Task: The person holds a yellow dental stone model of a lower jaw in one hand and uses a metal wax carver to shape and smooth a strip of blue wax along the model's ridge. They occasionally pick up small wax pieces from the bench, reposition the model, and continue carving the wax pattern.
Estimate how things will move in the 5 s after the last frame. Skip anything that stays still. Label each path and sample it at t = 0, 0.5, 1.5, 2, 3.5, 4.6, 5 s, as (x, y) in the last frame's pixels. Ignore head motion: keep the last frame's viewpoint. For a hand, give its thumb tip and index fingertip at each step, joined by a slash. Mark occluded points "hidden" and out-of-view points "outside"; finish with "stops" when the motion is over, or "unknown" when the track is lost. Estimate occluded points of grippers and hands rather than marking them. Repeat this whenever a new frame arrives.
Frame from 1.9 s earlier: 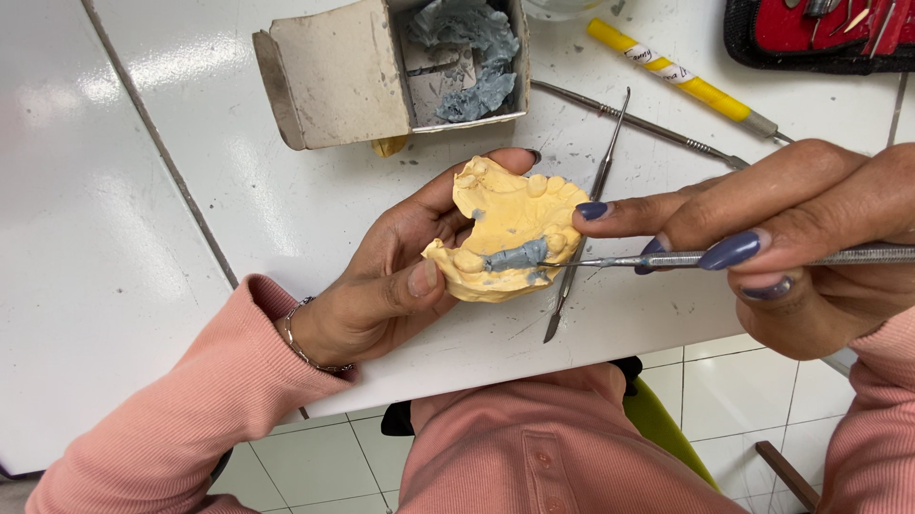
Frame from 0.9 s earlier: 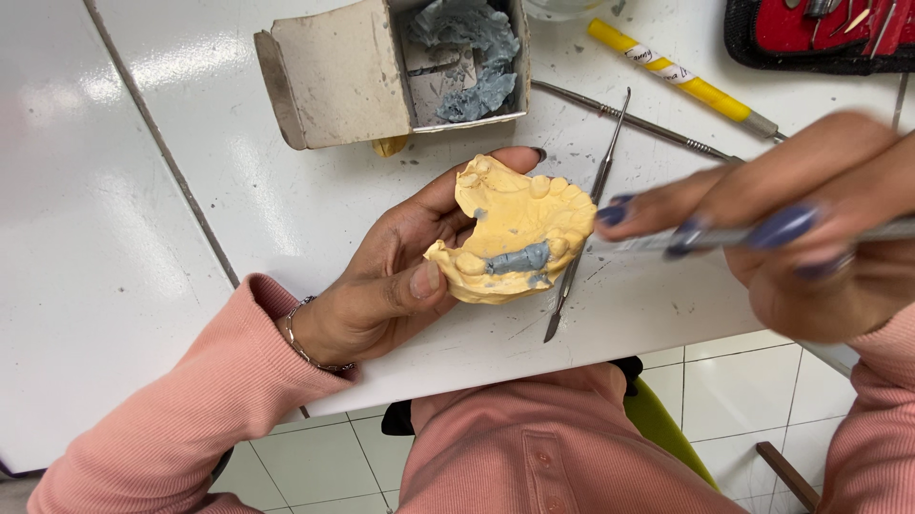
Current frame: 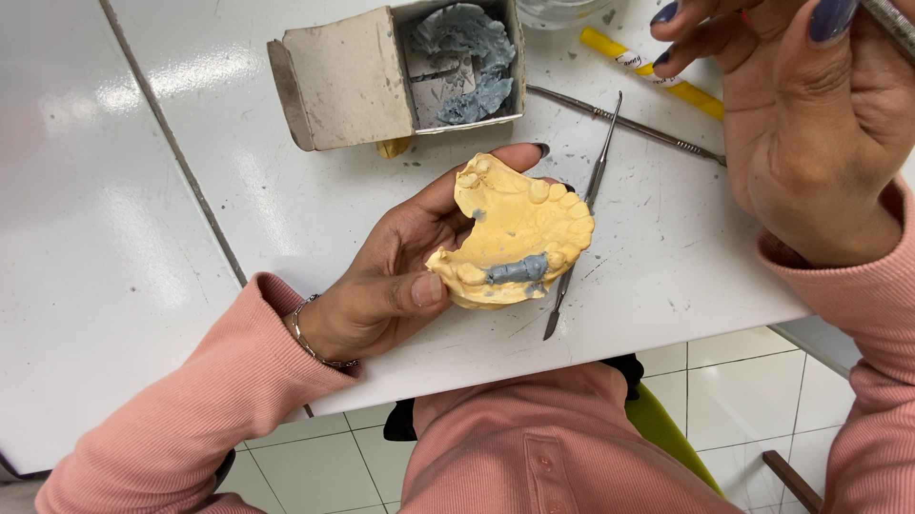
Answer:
yellow dental model with blue wax strip: (516, 233) (454, 222) (493, 229) (516, 227) (517, 233) stops
metal wax carver with hooked tip: (879, 14) (724, 88) (855, 23) (870, 19) (775, 271) stops
left hand: (446, 289)/(522, 160) (348, 274)/(484, 143) (405, 274)/(507, 156) (449, 278)/(514, 141) (447, 279)/(513, 160) (455, 281)/(520, 162) (453, 278)/(520, 164)
right hand: (768, 77)/(740, 57) (696, 121)/(658, 134) (782, 88)/(746, 86) (778, 77)/(750, 62) (751, 284)/(696, 266) (734, 279)/(726, 250) (728, 275)/(702, 273)

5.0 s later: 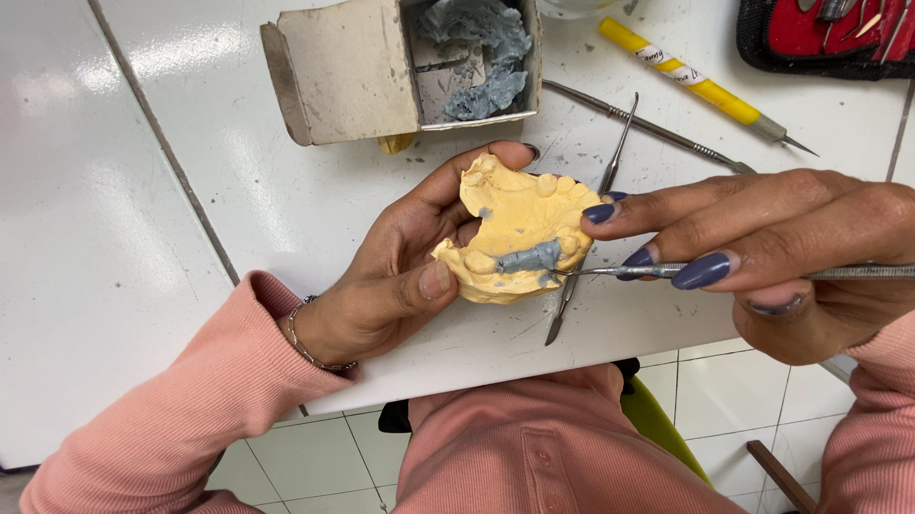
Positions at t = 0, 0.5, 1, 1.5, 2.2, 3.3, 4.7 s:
yellow dental model with blue wax strip: (520, 230) (522, 231) (522, 233) (521, 235) (520, 250) (503, 233) (480, 241)
metal wax carver with hooked tip: (783, 271) (787, 267) (786, 271) (785, 279) outside (780, 37) (704, 103)
left hand: (452, 274)/(521, 156) (452, 278)/(520, 156) (451, 277)/(521, 156) (451, 278)/(521, 156) (462, 325)/(519, 154) (473, 322)/(465, 160) (400, 315)/(468, 136)
right hand: (730, 275)/(705, 272) (738, 281)/(733, 253) (756, 280)/(741, 252) (773, 283)/(744, 259) (853, 84)/(801, 66) (736, 55)/(720, 6) (596, 174)/(593, 182)

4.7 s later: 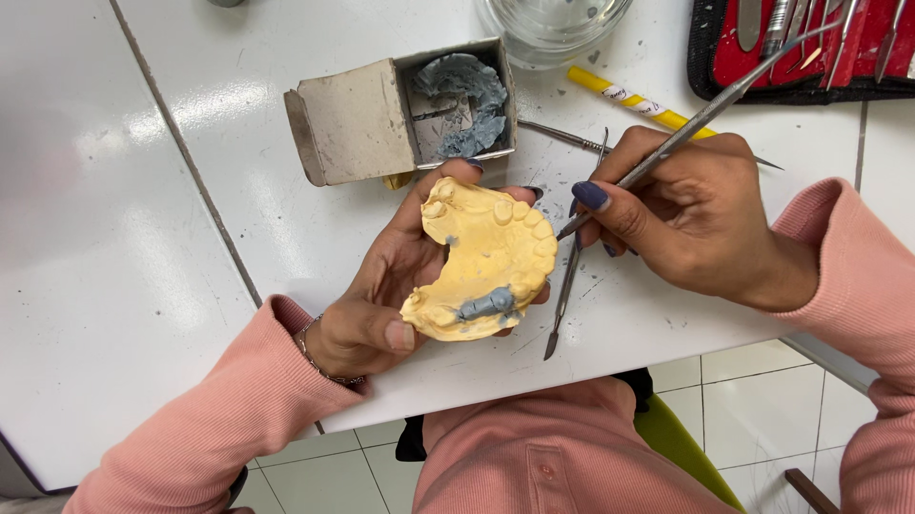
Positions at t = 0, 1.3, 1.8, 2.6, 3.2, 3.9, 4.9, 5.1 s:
yellow dental model with blue wax strip: (486, 261) (516, 253) (507, 240) (533, 277) (533, 285) stops
metal wax carver with hooked tip: (698, 123) (879, 19) (783, 163) (800, 298) (795, 338) stops
left hand: (409, 334)/(473, 163) (451, 295)/(510, 180) (468, 319)/(488, 174) (489, 354)/(533, 184) (471, 352)/(531, 183) (474, 354)/(531, 183) stops
right hand: (597, 194)/(596, 202) (765, 71)/(757, 54) (726, 173)/(732, 134) (778, 318)/(746, 279) (749, 333)/(733, 315) (738, 331)/(744, 302) (744, 328)/(739, 304) (746, 338)/(734, 312)

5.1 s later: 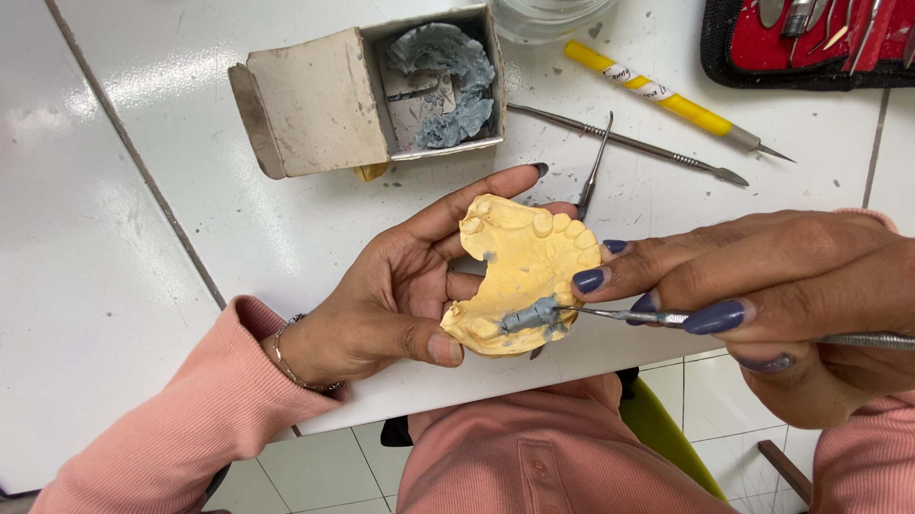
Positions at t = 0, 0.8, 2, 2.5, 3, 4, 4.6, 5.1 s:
yellow dental model with blue wax strip: (525, 277) (528, 281) (517, 266) (515, 266) (430, 235) (459, 238) (503, 243) (517, 247)
metal wax carver with hooked tip: (786, 330) (792, 337) (850, 18) (794, 34) (801, 64) (744, 149) (787, 32) (815, 15)
left hand: (463, 356)/(523, 172) (480, 365)/(527, 170) (449, 345)/(515, 164) (445, 342)/(514, 165) (321, 293)/(434, 116) (389, 323)/(437, 118) (487, 333)/(461, 163) (458, 318)/(498, 147)
right hand: (740, 332)/(728, 306) (760, 336)/(733, 310) (847, 71)/(816, 45) (767, 59)/outside (750, 75)/(715, 65) (675, 160)/(645, 156) (742, 63)/(717, 14) (738, 74)/(723, 29)

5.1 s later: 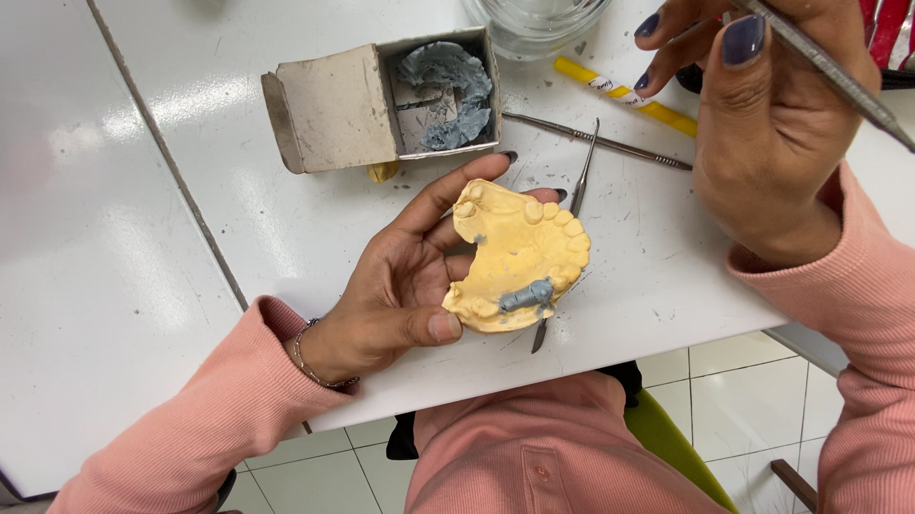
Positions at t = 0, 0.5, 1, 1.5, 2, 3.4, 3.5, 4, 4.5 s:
yellow dental model with blue wax strip: (518, 256) (512, 257) (507, 260) (509, 265) (509, 270) stops
metal wax carver with hooked tip: (793, 36) (766, 250) (784, 288) (778, 312) (775, 321) stops
left hand: (461, 322)/(499, 161) (451, 304)/(508, 175) (457, 328)/(489, 171) (462, 339)/(497, 181) (465, 346)/(496, 184) (464, 349)/(500, 186) (464, 350)/(500, 186) (463, 352)/(497, 184) (472, 354)/(500, 186)
right hand: (724, 90)/(709, 50) (767, 263)/(729, 232) (780, 326)/(721, 286) (694, 324)/(711, 304) (691, 338)/(706, 307) (693, 338)/(725, 299) (691, 334)/(727, 301) (683, 331)/(665, 298) (694, 340)/(715, 309)

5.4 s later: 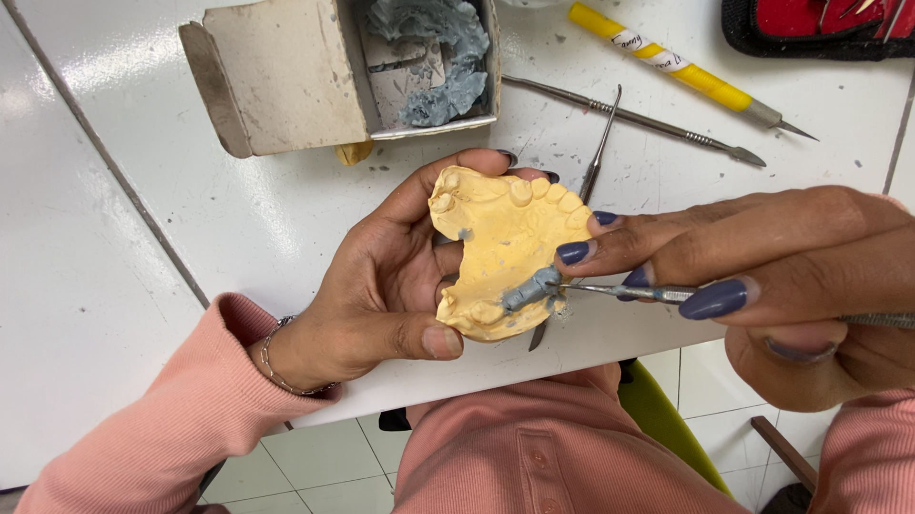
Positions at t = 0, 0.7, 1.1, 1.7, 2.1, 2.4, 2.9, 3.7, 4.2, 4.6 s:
yellow dental model with blue wax strip: (508, 254) (506, 250) (506, 252) (508, 255) (508, 257) (509, 256) (514, 237) (508, 236) (501, 233) (425, 213)
metal wax carver with hooked tip: (789, 310) (787, 304) (789, 307) (789, 307) (789, 310) (793, 309) (875, 95) outside outside (683, 77)
left hand: (467, 339)/(494, 154) (459, 336)/(494, 151) (471, 340)/(496, 154) (463, 343)/(493, 155) (472, 345)/(495, 156) (471, 343)/(496, 154) (443, 310)/(498, 130) (438, 277)/(505, 150) (440, 287)/(492, 141) (379, 310)/(382, 98)
right hand: (715, 301)/(693, 278) (708, 327)/(722, 284) (725, 328)/(716, 289) (717, 324)/(717, 291) (709, 326)/(722, 287) (706, 325)/(729, 291) (768, 186)/(806, 133) (781, 41)/outside (771, 16)/outside (627, 129)/(600, 137)

